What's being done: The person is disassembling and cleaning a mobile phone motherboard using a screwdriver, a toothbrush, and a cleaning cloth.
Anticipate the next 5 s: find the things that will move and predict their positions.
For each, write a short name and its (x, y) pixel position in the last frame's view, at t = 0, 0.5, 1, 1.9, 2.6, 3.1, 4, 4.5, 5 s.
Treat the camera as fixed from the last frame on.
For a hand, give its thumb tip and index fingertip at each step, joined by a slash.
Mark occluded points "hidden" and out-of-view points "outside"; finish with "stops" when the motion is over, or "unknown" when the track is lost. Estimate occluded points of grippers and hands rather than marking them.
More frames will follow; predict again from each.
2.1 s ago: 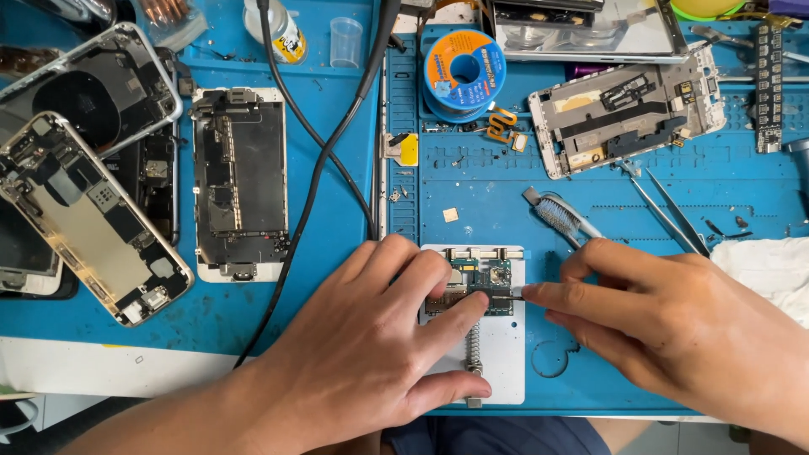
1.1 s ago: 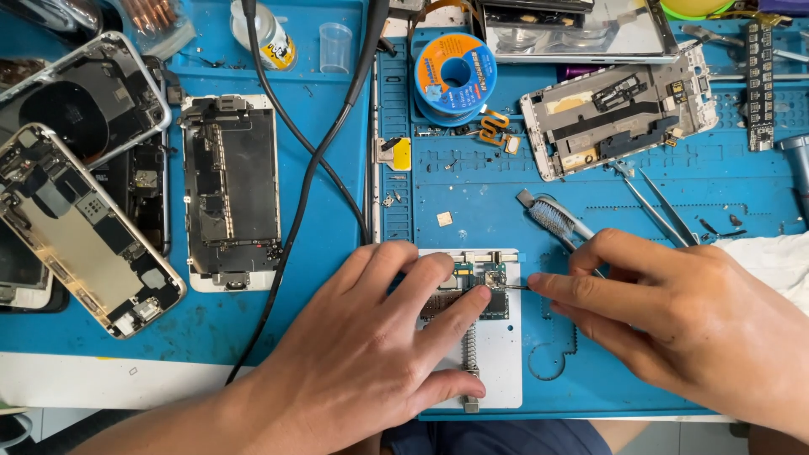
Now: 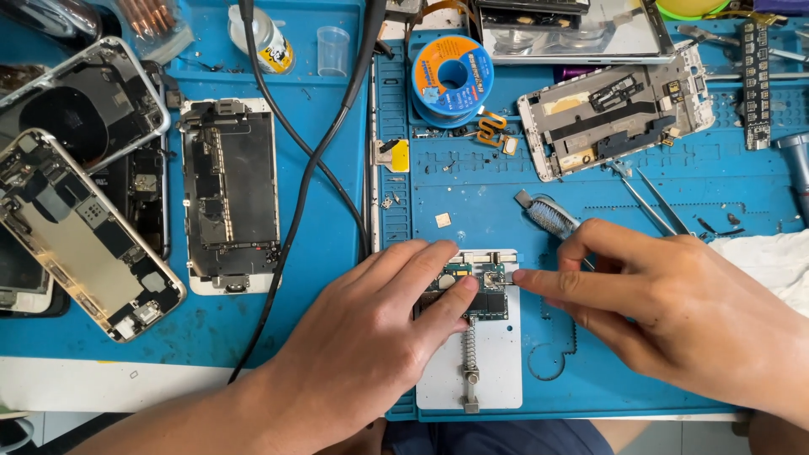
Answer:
red-handled precision screwdriver: (511, 284) (511, 284) (541, 288) (540, 285) (540, 285) (550, 287) (515, 281) (525, 275) (641, 210)
left hand: (459, 324)/(467, 277) (456, 322)/(467, 277) (456, 323)/(467, 278) (461, 315)/(467, 280) (458, 316)/(468, 279) (461, 314)/(466, 281) (461, 317)/(463, 279) (481, 293)/(466, 289) (472, 346)/(485, 282)
right hand: (574, 302)/(516, 282) (570, 299)/(517, 281) (553, 304)/(519, 281) (556, 291)/(513, 279) (579, 291)/(511, 279) (564, 301)/(525, 278) (569, 303)/(516, 275) (580, 297)/(532, 269) (628, 231)/(626, 200)

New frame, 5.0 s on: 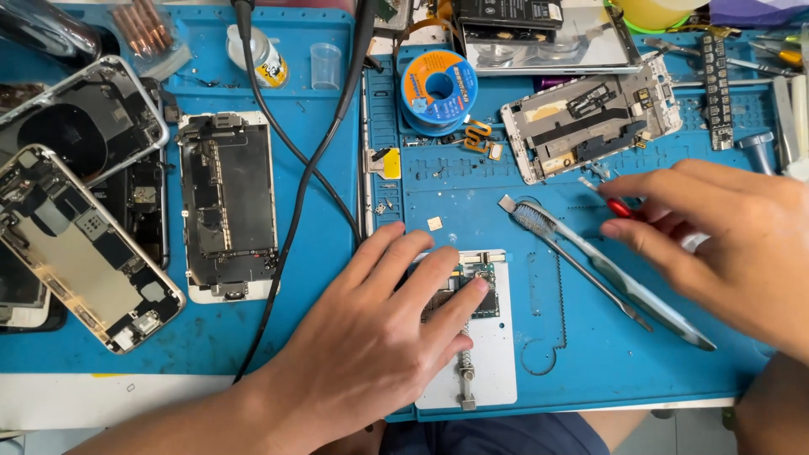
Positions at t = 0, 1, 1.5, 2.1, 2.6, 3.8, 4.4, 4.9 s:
red-handled precision screwdriver: (618, 207) (622, 234) stops
white and green toothbrush: (613, 274) (602, 261) (567, 282) (586, 256) (588, 295) (580, 257) (569, 277) (549, 268)
left hand: (467, 342)/(477, 280) (471, 397)/(466, 264) (433, 327)/(439, 261) (432, 324)/(441, 260) (431, 322)/(440, 261) (435, 324)/(443, 261) (442, 326)/(441, 265) (444, 328)/(443, 265)
right hand: (608, 227)/(605, 199) (609, 292)/(598, 258) (616, 297)/(545, 269) (613, 278)/(558, 241) (613, 317)/(553, 269) (605, 285)/(560, 250) (593, 301)/(538, 272) (574, 282)/(513, 234)

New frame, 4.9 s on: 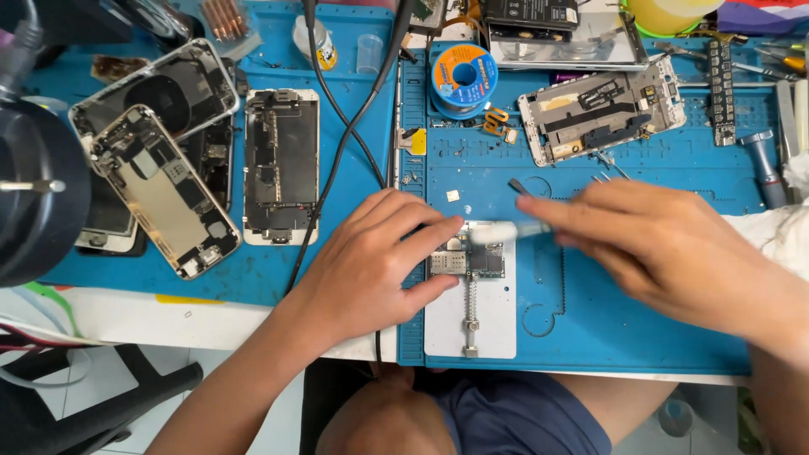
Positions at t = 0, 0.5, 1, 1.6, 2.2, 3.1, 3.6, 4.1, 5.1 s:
white and green toothbrush: (550, 227) (555, 243) (541, 247) (548, 234) (720, 57) hidden hidden hidden (585, 238)
left hand: (456, 281)/(459, 224) (471, 282)/(462, 213) (473, 283)/(460, 215) (472, 282)/(457, 215) (471, 269)/(512, 227) (463, 293)/(471, 203) (463, 291)/(471, 203) (464, 287)/(472, 203) (466, 287)/(458, 202)
right hand: (573, 245)/(522, 200) (554, 239)/(594, 243) (538, 246)/(568, 240) (545, 233)/(576, 229) (721, 84)/(741, 25) (799, 12)/(800, 22) (795, 4)/(787, 18) unknown

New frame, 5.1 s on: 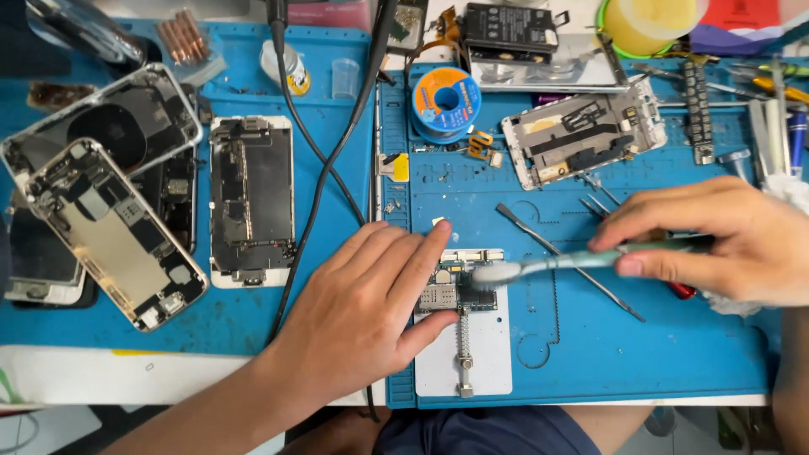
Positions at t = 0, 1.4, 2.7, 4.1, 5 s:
white and green toothbrush: (579, 260) (571, 270) (577, 268) (573, 266) (554, 262)
right hand: (627, 266)/(596, 249) (613, 274)/(582, 259) (613, 272)/(584, 258) (608, 269)/(582, 259) (592, 266)/(571, 254)

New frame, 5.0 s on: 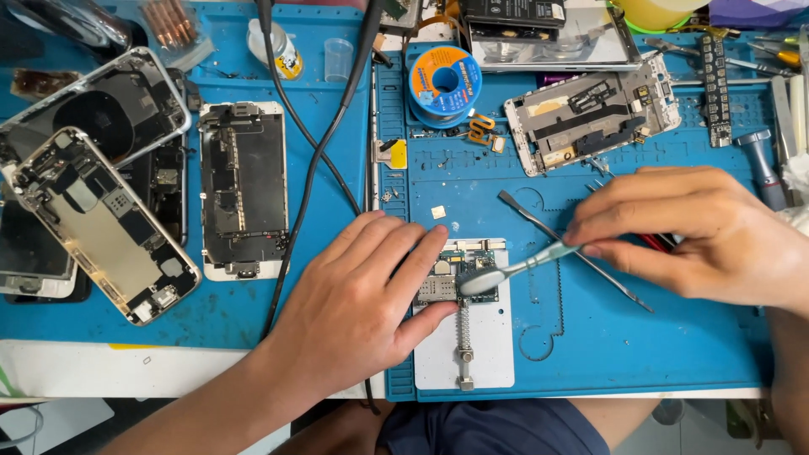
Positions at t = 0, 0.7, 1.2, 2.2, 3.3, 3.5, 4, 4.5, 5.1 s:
white and green toothbrush: (556, 252) (564, 241) (561, 266) (561, 246) (596, 243) (584, 259) stops
right hand: (596, 256)/(574, 243) (599, 257)/(578, 243) (602, 264)/(578, 255) (603, 256)/(578, 246) (638, 249)/(608, 234) (625, 258)/(596, 247) (616, 261)/(592, 249) (620, 256)/(597, 245) (620, 260)/(595, 252)

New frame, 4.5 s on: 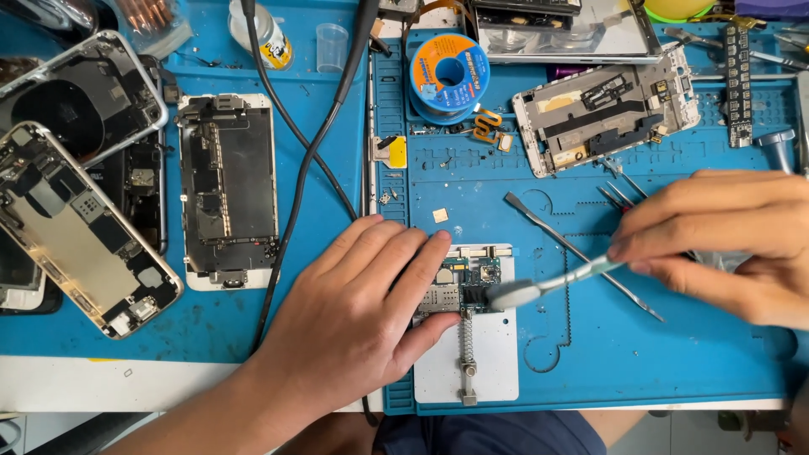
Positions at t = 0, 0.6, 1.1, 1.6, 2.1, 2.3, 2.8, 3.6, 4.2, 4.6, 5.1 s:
white and green toothbrush: (594, 267) (594, 269) (596, 269) (597, 248) (593, 277) (591, 262) (594, 251) (598, 265) (599, 273) (600, 254) (598, 249)
right hand: (633, 267)/(607, 254) (632, 271)/(605, 260) (639, 267)/(608, 261) (636, 250)/(615, 245) (629, 278)/(602, 266) (624, 264)/(601, 255) (634, 253)/(610, 243) (637, 267)/(610, 253) (637, 274)/(610, 262) (641, 262)/(613, 246) (637, 258)/(612, 241)

